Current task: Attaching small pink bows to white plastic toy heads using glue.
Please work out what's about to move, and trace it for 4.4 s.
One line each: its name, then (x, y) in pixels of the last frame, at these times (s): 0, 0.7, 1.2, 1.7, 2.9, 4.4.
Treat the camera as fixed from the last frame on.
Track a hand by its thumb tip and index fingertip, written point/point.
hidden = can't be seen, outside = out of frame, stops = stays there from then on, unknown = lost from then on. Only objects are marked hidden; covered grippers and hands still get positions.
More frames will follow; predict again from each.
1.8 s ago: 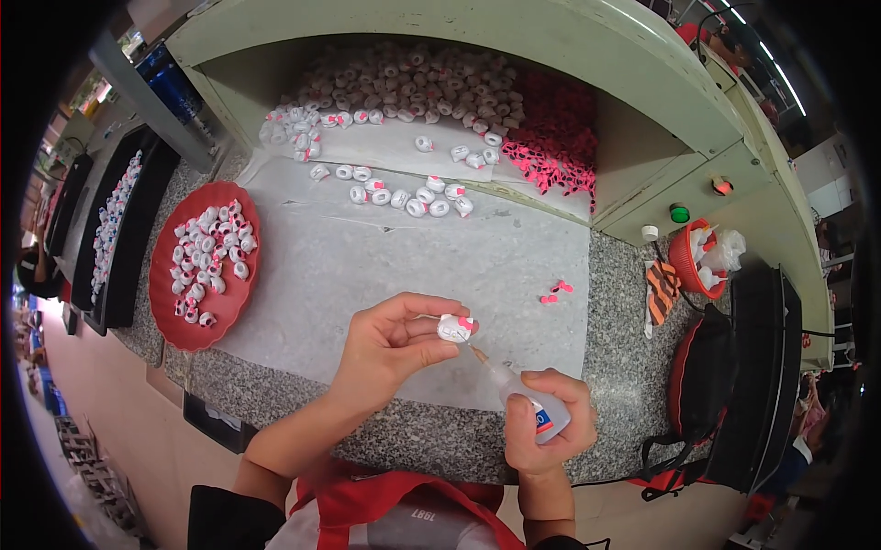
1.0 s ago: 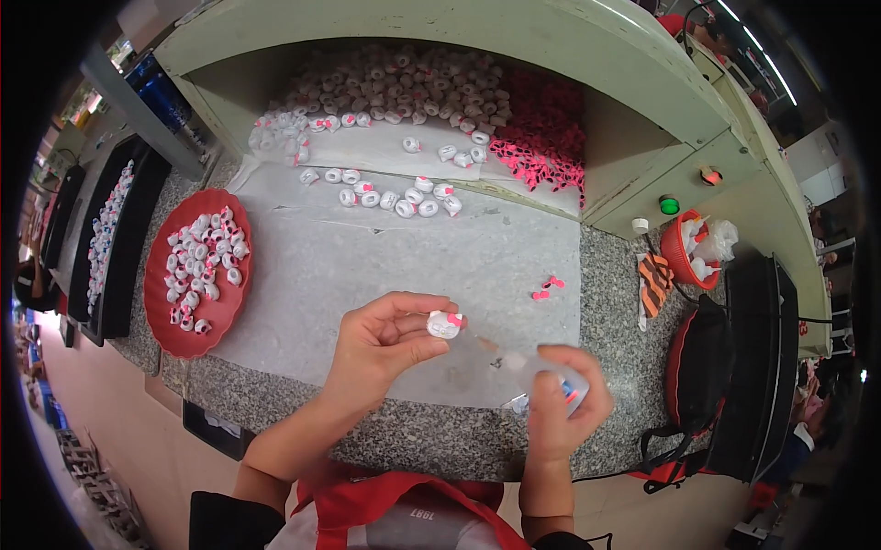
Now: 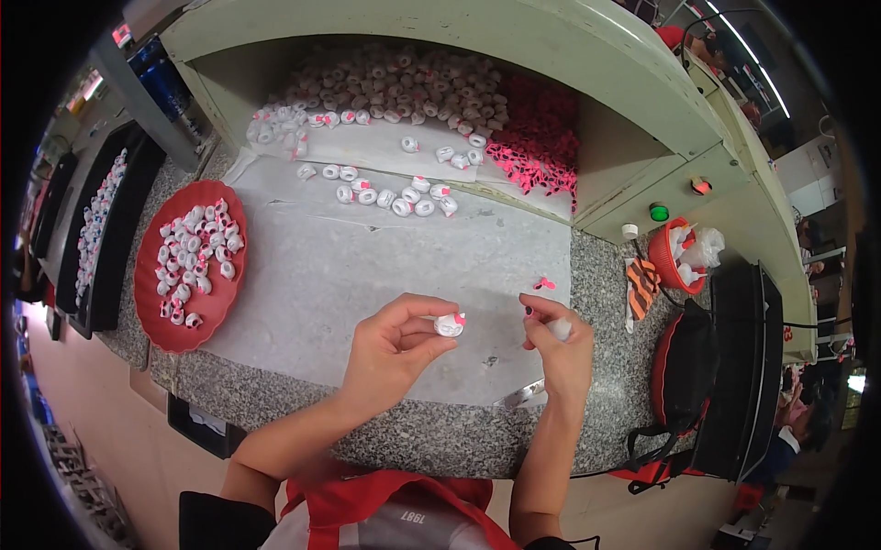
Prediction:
clear glue bottle: (557, 330) (525, 356) (512, 360) (505, 363) (500, 336) (514, 396)
white plastic toy head: (344, 194) (344, 194) (344, 194) (344, 194) (352, 213) (442, 320)
small pink bow: (529, 311) (465, 344) (466, 342) (466, 339) hidden hidden
left hand: (449, 345)/(452, 308) (450, 356)/(466, 314) (452, 349)/(465, 319) (447, 334)/(455, 307) (361, 221)/(359, 203) (441, 341)/(443, 303)
right hand: (530, 319)/(533, 307) (474, 355)/(484, 343) (466, 348)/(479, 334) (461, 347)/(478, 324) (481, 340)/(504, 314) (497, 393)/(515, 366)

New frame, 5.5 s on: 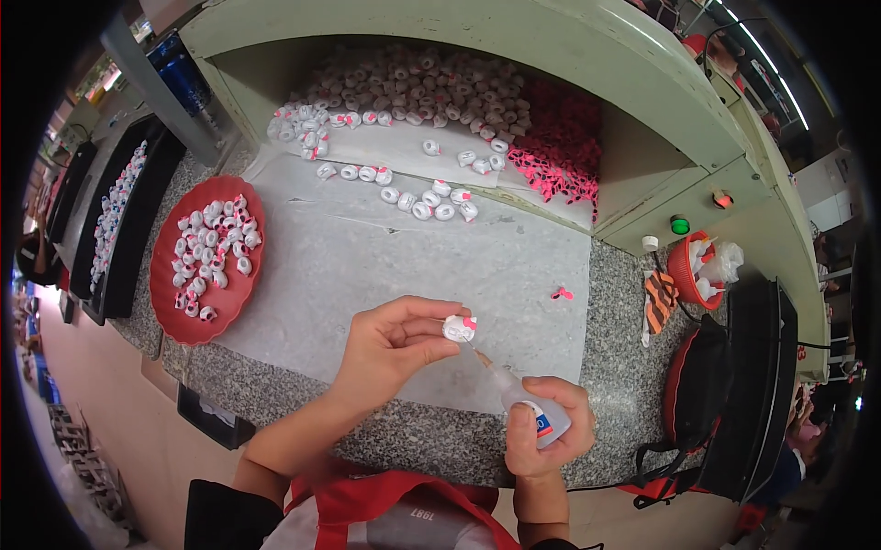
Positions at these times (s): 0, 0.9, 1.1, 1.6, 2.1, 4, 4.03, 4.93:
clear glue bottle: (533, 411) (586, 333) (578, 303) (583, 298) (560, 305) (482, 344) stops
white plastic toy head: (460, 327) (454, 324) (459, 339) (463, 329) (451, 327) (492, 346) (493, 343) (466, 335)
left hand: (452, 349)/(457, 310) (446, 350)/(451, 308) (452, 359)/(459, 319) (453, 343)/(456, 308) (451, 347)/(456, 309) (434, 324)/(438, 305) (432, 323)/(436, 304) (392, 305)/(406, 282)
right hand: (515, 406)/(532, 383) (580, 335)/(578, 321) (555, 301)/(570, 292) (563, 297)/(569, 293) (546, 308)/(552, 299) (460, 335)/(468, 335) stops

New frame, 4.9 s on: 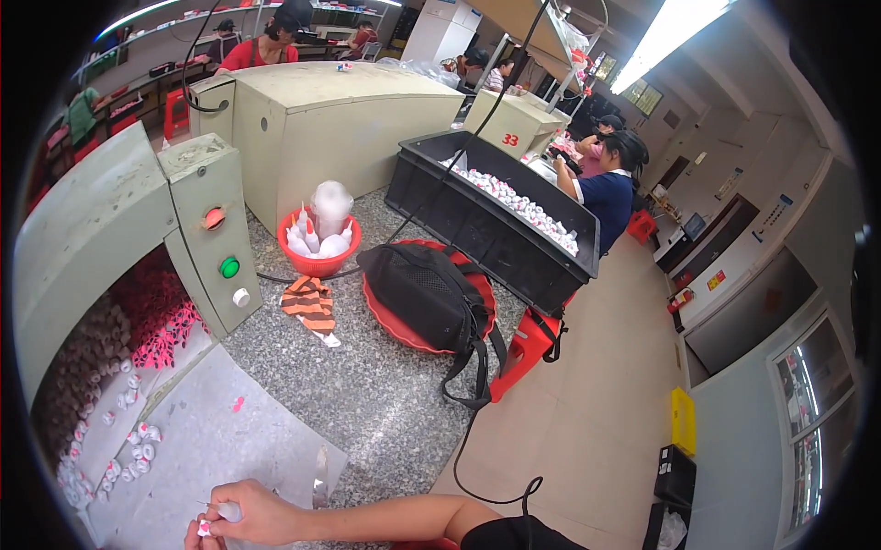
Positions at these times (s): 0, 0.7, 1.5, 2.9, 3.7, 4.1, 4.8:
clear glue bottle: (229, 511) (232, 521) (228, 512) (231, 512) (244, 500) (251, 511) (233, 510)
white plastic toy head: (205, 528) (208, 543) (205, 537) (206, 528) (227, 525) (203, 546) hidden
left hand: (200, 536)/(189, 514) (216, 542)/(200, 530) (213, 539)/(201, 531) (208, 534)/(203, 516) (238, 541)/(217, 524) outside/(184, 549) (144, 476)/(139, 474)
right hand: (215, 527)/(221, 518) (222, 546)/(215, 533) (210, 533)/(214, 529) (218, 532)/(207, 519) (236, 526)/(225, 510) (234, 527)/(230, 515) (226, 530)/(214, 507)

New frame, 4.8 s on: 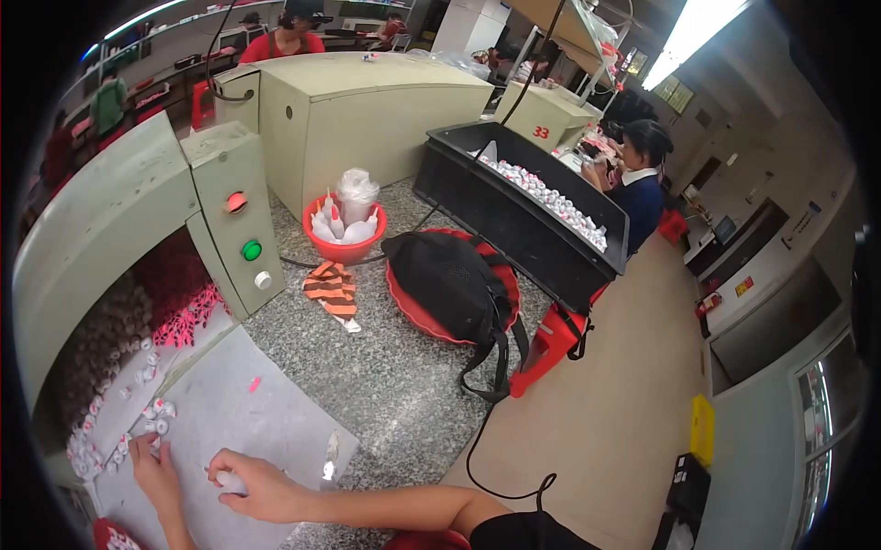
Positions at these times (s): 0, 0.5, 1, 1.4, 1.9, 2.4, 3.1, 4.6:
clear glue bottle: (231, 483) (255, 468) (243, 461) (231, 458) (243, 418) (317, 348) (285, 385) (257, 495)
white plastic toy head: hidden hidden hidden hidden hidden hidden (164, 419) (203, 489)
handful of white toy heads: hidden hidden (142, 410) (141, 419) (140, 430) (139, 442) stops
handful of pink bows: hidden hidden hidden hidden hidden (242, 395) (240, 430) (240, 430)
left hand: (152, 443)/(147, 440) (136, 329)/(124, 315) (146, 410)/(138, 400) (179, 304)/(170, 286) (161, 263)/(150, 254) (248, 386)/(242, 375) (170, 424)/(156, 410) (214, 499)/(193, 477)
right hand: (222, 500)/(213, 478) (237, 482)/(232, 471) (227, 474)/(224, 465) (219, 471)/(217, 462) (231, 426)/(232, 416) (284, 355)/(287, 349) (255, 392)/(257, 379) (253, 501)/(250, 471)

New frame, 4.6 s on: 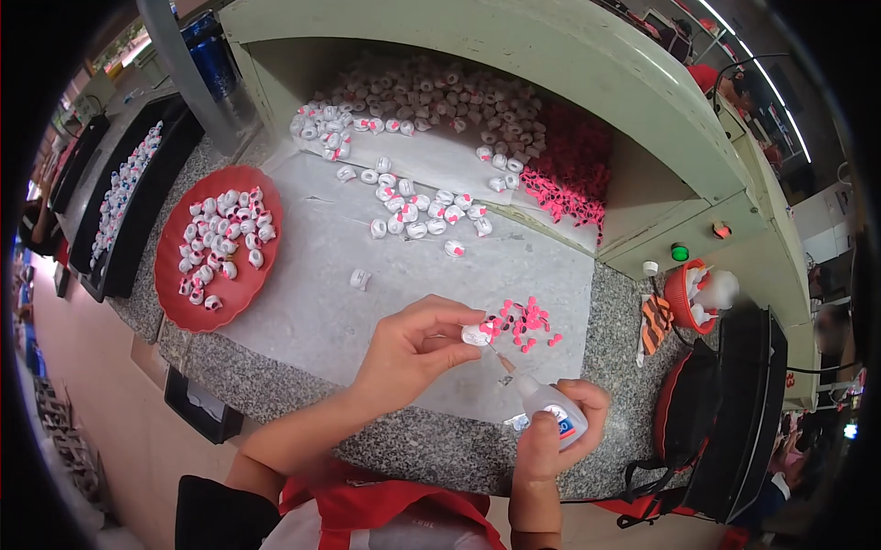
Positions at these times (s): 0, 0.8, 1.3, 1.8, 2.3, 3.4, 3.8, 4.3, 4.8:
clear glue bottle: (549, 411) (537, 420) (537, 419) (530, 422) (534, 420) (539, 423) (529, 346) (527, 378) (490, 358)
white plastic toy head: (476, 334) (477, 342) (476, 342) (476, 344) (475, 342) (475, 343) (439, 315) (466, 337) (446, 331)
small pink bow: (505, 379) hidden hidden hidden hidden hidden (503, 378) (469, 353) hidden
left hand: (474, 351)/(480, 317) (471, 357)/(479, 322) (470, 358)/(479, 322) (468, 358)/(479, 326) (465, 355)/(477, 326) (469, 361)/(477, 324) (439, 334)/(439, 300) (462, 352)/(467, 323) (428, 342)/(435, 308)
right hand: (545, 413)/(564, 391) (515, 411)/(542, 392) (521, 413)/(538, 393) (513, 415)/(531, 396) (517, 413)/(533, 396) (522, 410)/(541, 391) (510, 344)/(518, 334) (488, 357)/(493, 350) (469, 344)/(482, 335)

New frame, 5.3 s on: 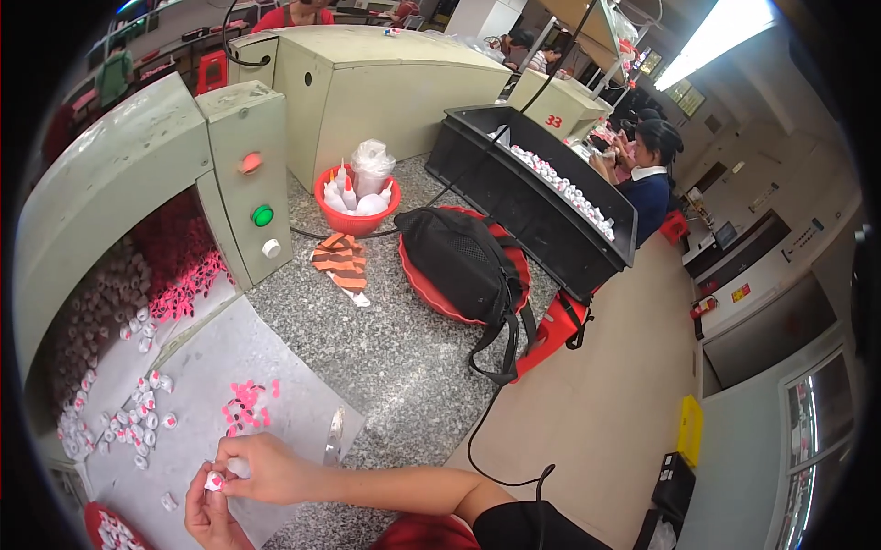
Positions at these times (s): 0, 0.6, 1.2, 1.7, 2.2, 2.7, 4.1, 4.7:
clear glue bottle: (238, 466) (240, 476) (244, 479) (243, 470) (241, 472) (242, 493) (252, 451) (239, 464)
left hand: (216, 492)/(203, 467) (208, 495)/(193, 475) (215, 495)/(202, 480) (216, 496)/(207, 472) (220, 499)/(211, 476) (208, 496)/(200, 474) (237, 491)/(220, 481) (218, 492)/(204, 480)

